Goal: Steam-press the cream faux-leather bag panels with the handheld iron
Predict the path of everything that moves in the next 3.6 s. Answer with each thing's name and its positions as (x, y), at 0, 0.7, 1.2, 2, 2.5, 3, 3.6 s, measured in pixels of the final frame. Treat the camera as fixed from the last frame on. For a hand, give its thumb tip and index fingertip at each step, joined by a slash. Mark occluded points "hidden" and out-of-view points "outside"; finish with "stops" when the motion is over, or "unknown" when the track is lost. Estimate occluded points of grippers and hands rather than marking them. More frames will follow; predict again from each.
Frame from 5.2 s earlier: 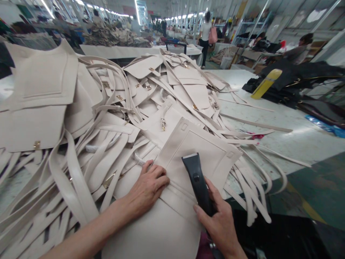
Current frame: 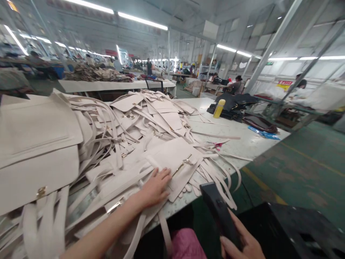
black handheld iron with hose: (219, 212) (192, 200) (189, 212) (154, 169) (153, 169) (166, 168) (213, 175)
cream bag panel with straps: (151, 173) (149, 173) (148, 173) (144, 184) (143, 184) (145, 177) (149, 172)
left hand: (167, 194)/(174, 182) (163, 186)/(169, 178) (164, 185)/(169, 178) (172, 208)/(175, 190) (172, 207)/(175, 191) (171, 194)/(174, 189) (181, 197)/(188, 178)
right hand: (220, 235)/(218, 208) (195, 215)/(188, 192) (193, 227)/(185, 203) (152, 174)/(152, 174) (148, 171)/(149, 171) (165, 181)/(165, 165) (212, 177)/(209, 171)

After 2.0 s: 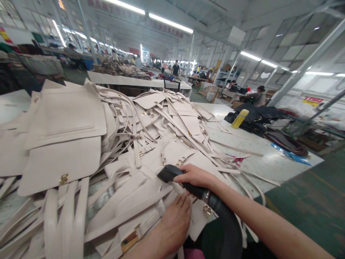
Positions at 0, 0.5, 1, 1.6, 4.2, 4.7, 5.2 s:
black handheld iron with hose: (178, 176) (177, 176) (194, 178) (241, 195) hidden hidden outside
cream bag panel with straps: (162, 189) (160, 188) (162, 180) (167, 177) hidden hidden (183, 176)
left hand: (190, 224)/(193, 202) (190, 223)/(193, 203) (188, 206)/(192, 200) (200, 212)/(208, 192) unknown
right hand: (176, 182)/(175, 181) (173, 178)/(173, 177) (194, 195)/(191, 174) (241, 198)/(234, 188) unknown

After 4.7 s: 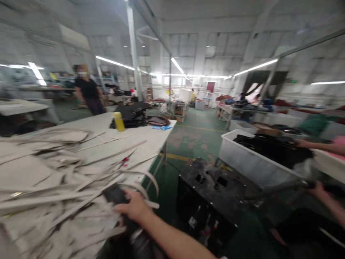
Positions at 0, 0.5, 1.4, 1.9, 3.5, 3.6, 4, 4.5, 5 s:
black handheld iron with hose: hidden (155, 219) (129, 233) (140, 229) (74, 193) (81, 198) (31, 258) outside outside

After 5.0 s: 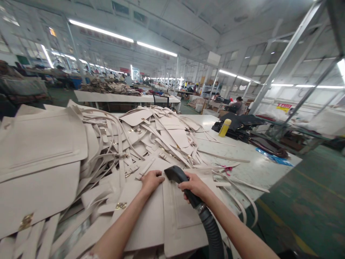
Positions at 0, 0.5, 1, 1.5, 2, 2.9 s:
black handheld iron with hose: (181, 179) (176, 179) (179, 181) (204, 238) (194, 238) (204, 227)
left hand: (163, 177)/(164, 174) (163, 177)/(163, 174) (164, 177)/(164, 171) (168, 177)/(163, 181) (168, 178)/(163, 181) (167, 193)/(173, 179)
right hand: (180, 186)/(176, 177) (175, 187)/(171, 177) (178, 192)/(174, 177) outside/(197, 224) outside/(189, 229) (209, 256)/(204, 211)

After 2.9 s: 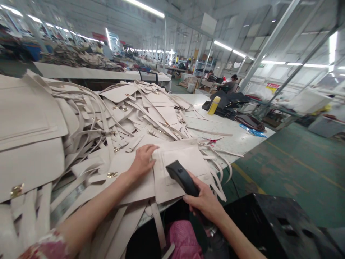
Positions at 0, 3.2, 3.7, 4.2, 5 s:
black handheld iron with hose: (184, 181) hidden hidden (203, 202) (185, 204)
cream bag panel with straps: (156, 173) (152, 173) (138, 161) outside outside
cream bag panel with straps: hidden hidden hidden (135, 175) (125, 191)
left hand: (154, 162)/(159, 150) (153, 151)/(150, 147) (121, 122)/(112, 129) (129, 152)/(128, 141) (142, 196)/(154, 180)

